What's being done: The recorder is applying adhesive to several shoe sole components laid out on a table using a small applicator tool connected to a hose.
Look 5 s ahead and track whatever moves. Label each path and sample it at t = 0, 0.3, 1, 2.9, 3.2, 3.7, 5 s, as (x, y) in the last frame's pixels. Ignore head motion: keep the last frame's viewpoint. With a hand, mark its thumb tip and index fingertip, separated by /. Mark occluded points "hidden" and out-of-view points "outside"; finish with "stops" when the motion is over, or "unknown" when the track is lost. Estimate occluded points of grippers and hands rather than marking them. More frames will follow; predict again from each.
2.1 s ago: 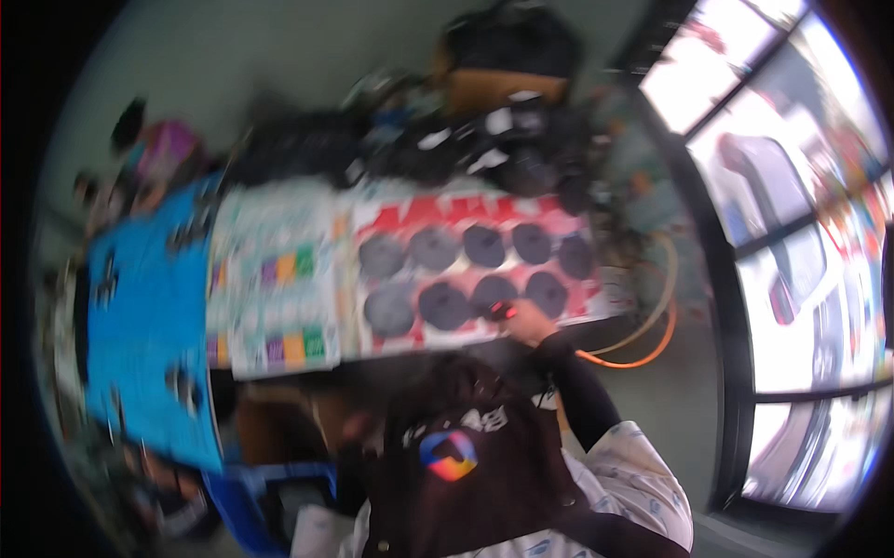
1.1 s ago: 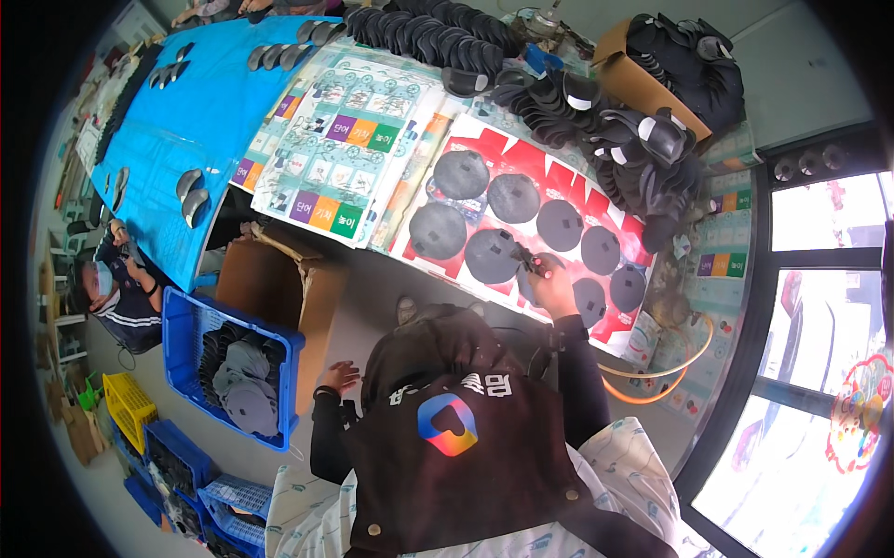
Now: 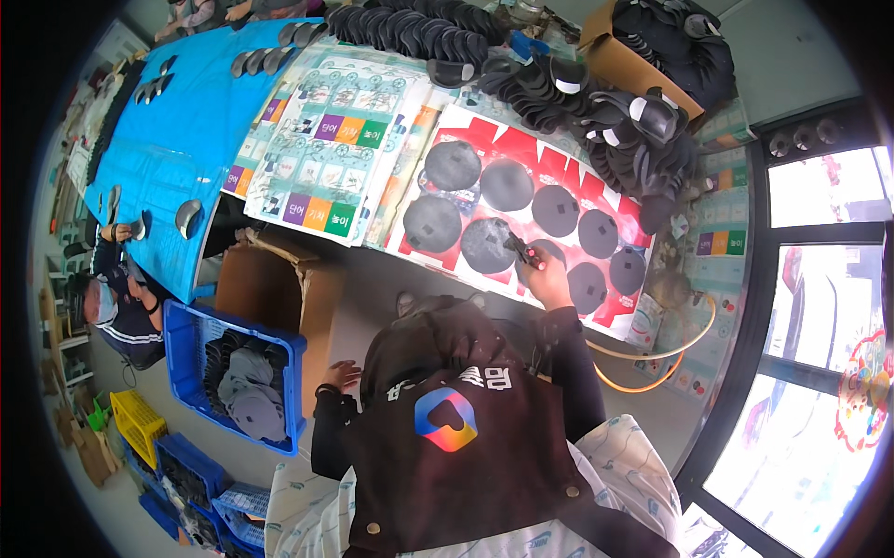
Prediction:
black and red glue spray gun with hose: (525, 251) (531, 266) (564, 277) (567, 287) (566, 292) (592, 265) (604, 226)
right hand: (527, 263)/(527, 252) (529, 277)/(528, 269) (562, 287)/(565, 276) (563, 300)/(561, 292) (571, 303)/(571, 293) (591, 279)/(591, 272) (600, 236)/(600, 234)

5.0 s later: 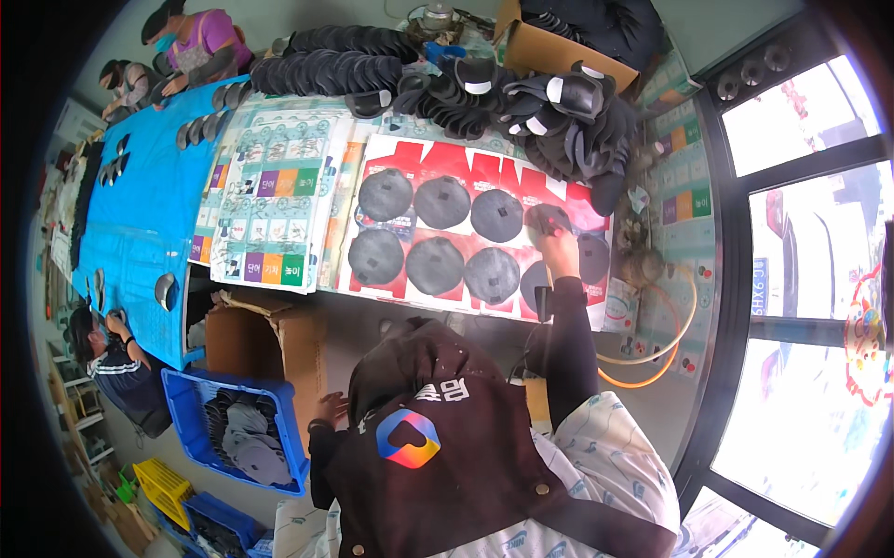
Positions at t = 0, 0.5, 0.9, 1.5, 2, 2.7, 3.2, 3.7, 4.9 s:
black and red glue spray gun with hose: (546, 220) (530, 215) (543, 226) (579, 289) (582, 297) (584, 308) (572, 298) (576, 308) (576, 241)
left hand: (336, 394)/(342, 392) (342, 398)/(346, 395) (344, 399)/(347, 396) (339, 382)/(342, 380) (337, 367)/(340, 368) (335, 364)/(339, 367) (336, 375)/(341, 375) (337, 370)/(343, 371) (337, 386)/(343, 386)
right hand: (543, 232)/(545, 229) (530, 225)/(529, 227) (541, 234)/(542, 232) (578, 299)/(578, 295) (581, 305)/(583, 296) (581, 317)/(577, 315) (570, 308)/(571, 304) (579, 314)/(581, 306) (574, 251)/(572, 248)

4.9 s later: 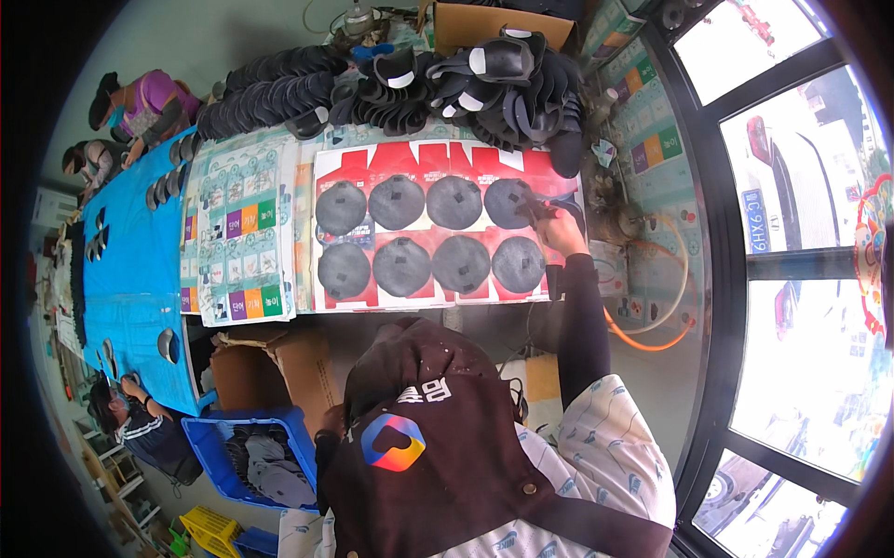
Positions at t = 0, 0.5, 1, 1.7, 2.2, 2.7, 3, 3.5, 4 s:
black and red glue spray gun with hose: (539, 211) (554, 203) (560, 215) (538, 216) (601, 231) (592, 240) (605, 237) (604, 247) (594, 236)
right hand: (539, 222)/(537, 218) (553, 210)/(554, 204) (559, 219)/(560, 220) (540, 228)/(539, 232) (599, 242)/(597, 241) (588, 245)/(587, 241) (605, 245)/(605, 237) (603, 255)/(603, 252) (590, 246)/(587, 251)

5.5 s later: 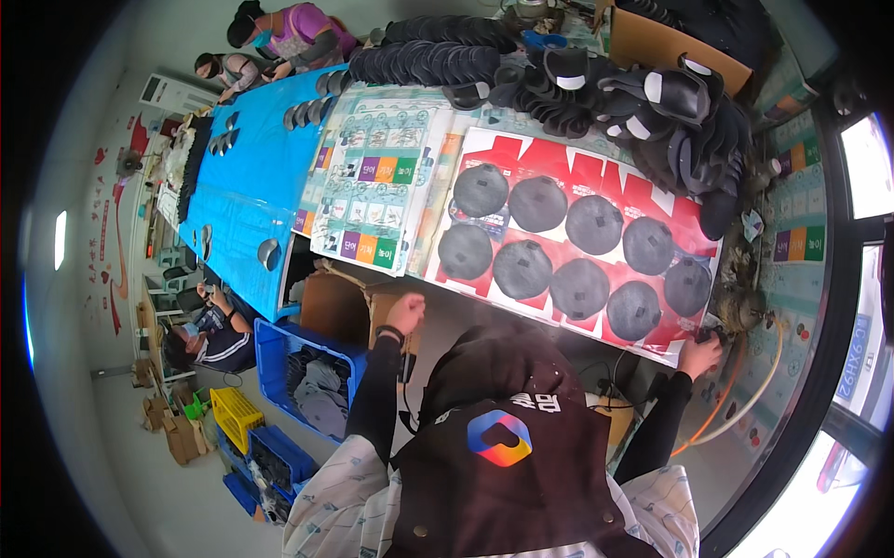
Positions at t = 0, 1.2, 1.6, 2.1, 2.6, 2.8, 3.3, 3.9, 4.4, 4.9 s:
round dark gray shoe pad: (465, 251) (465, 251) (465, 251) (465, 251) (466, 251) (465, 249) (376, 189) (347, 131) (330, 108) (346, 129)
round dark gray shoe pad: (522, 269) (522, 269) (522, 269) (521, 270) (521, 269) (519, 267) (505, 233) (388, 121) (399, 131) (401, 133)
left hand: (423, 303)/(423, 299) (449, 240)/(447, 239) (447, 237)/(442, 235) (443, 275)/(447, 277) (447, 273)/(443, 280) (450, 274)/(447, 282) (373, 200)/(376, 201) (348, 145)/(354, 147) (334, 121)/(330, 115) (351, 147)/(350, 148)
right hand: (696, 339)/(716, 334) (555, 259)/(556, 255) (552, 254)/(555, 256) (550, 252)/(557, 253) (546, 253)/(550, 253) (543, 254)/(550, 253) (528, 222)/(532, 220) (417, 130)/(421, 129) (421, 139)/(428, 137) (424, 145)/(429, 141)

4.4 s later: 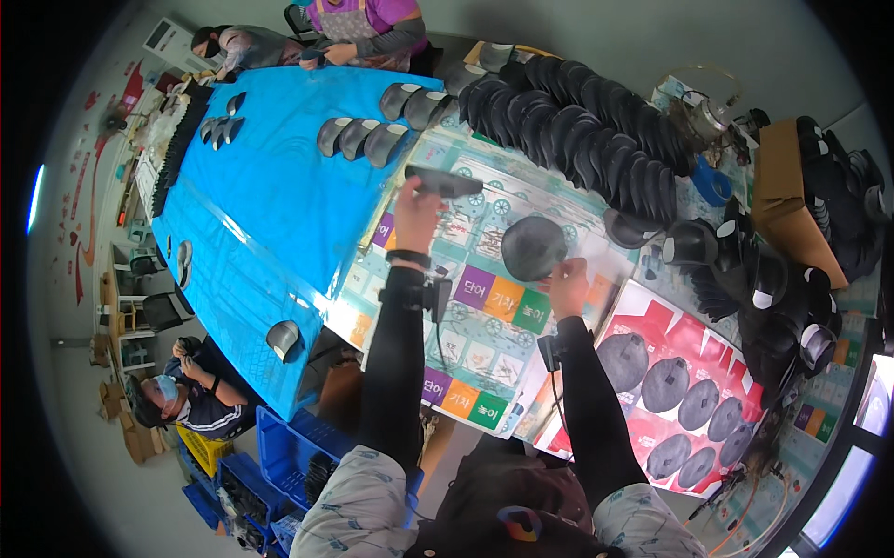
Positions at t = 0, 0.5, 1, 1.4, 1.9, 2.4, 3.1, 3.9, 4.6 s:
round dark gray shoe pad: (444, 183) (440, 205) (449, 206) stops
round dark gray shoe pad: (622, 361) (622, 361) (622, 361) (622, 361) (622, 361) (622, 361) (627, 364) (552, 364) (423, 264)
round dark gray shoe pad: (665, 384) (665, 384) (665, 384) (665, 384) (665, 384) (665, 384) (648, 373) (661, 394) (520, 309)
left hand: (434, 197)/(425, 180) (433, 226)/(425, 221) (442, 240)/(441, 236) (464, 297)/(461, 287) (489, 444)/(486, 437) (630, 348)/(643, 330) (638, 333)/(635, 325) (515, 349)/(511, 340) (388, 260)/(389, 253)
right hand: (556, 266)/(564, 264) (557, 273)/(565, 270) (565, 270)/(571, 263) (576, 259)/(579, 255) (657, 376)/(660, 371) (681, 373)/(690, 358) (672, 355)/(675, 356) (679, 379)/(682, 376) (552, 312)/(553, 301)

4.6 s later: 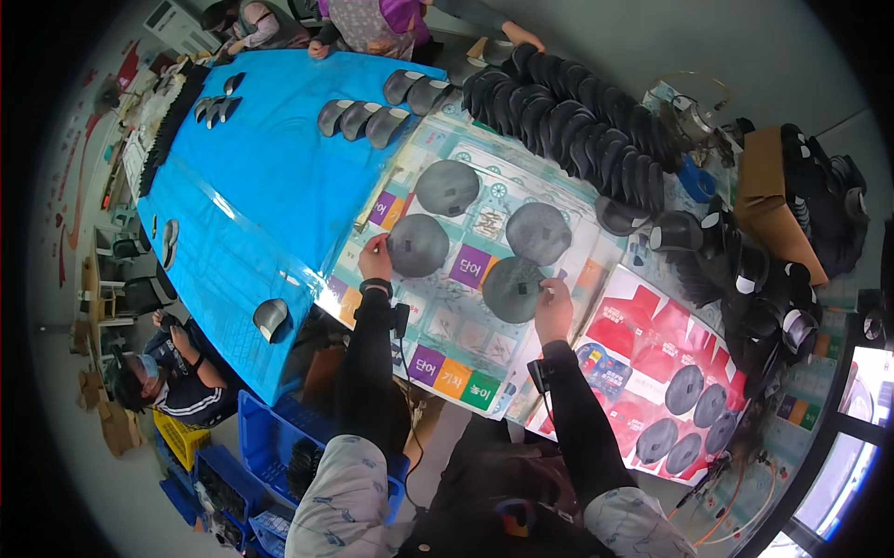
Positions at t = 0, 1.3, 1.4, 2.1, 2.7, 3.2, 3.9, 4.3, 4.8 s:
round dark gray shoe pad: (657, 439) (657, 439) (657, 439) (657, 439) (656, 439) (657, 440) (670, 445) (635, 405) (412, 314)
round dark gray shoe pad: (683, 453) (683, 453) (683, 453) (683, 453) (682, 451) (677, 449) (685, 456) (707, 469) (518, 377)
left hand: (382, 239)/(383, 233) (623, 445)/(622, 444) (623, 448)/(622, 448) (617, 433)/(615, 429) (622, 429)/(616, 431) (624, 431)/(618, 431) (637, 437)/(630, 442) (589, 404)/(581, 391) (379, 314)/(372, 305)
right hand: (545, 293)/(545, 282) (678, 480)/(677, 477) (679, 480)/(679, 477) (688, 467)/(688, 464) (695, 449)/(695, 448) (691, 447)/(692, 445) (688, 463)/(686, 458) (700, 466)/(699, 464) (528, 395)/(531, 389)

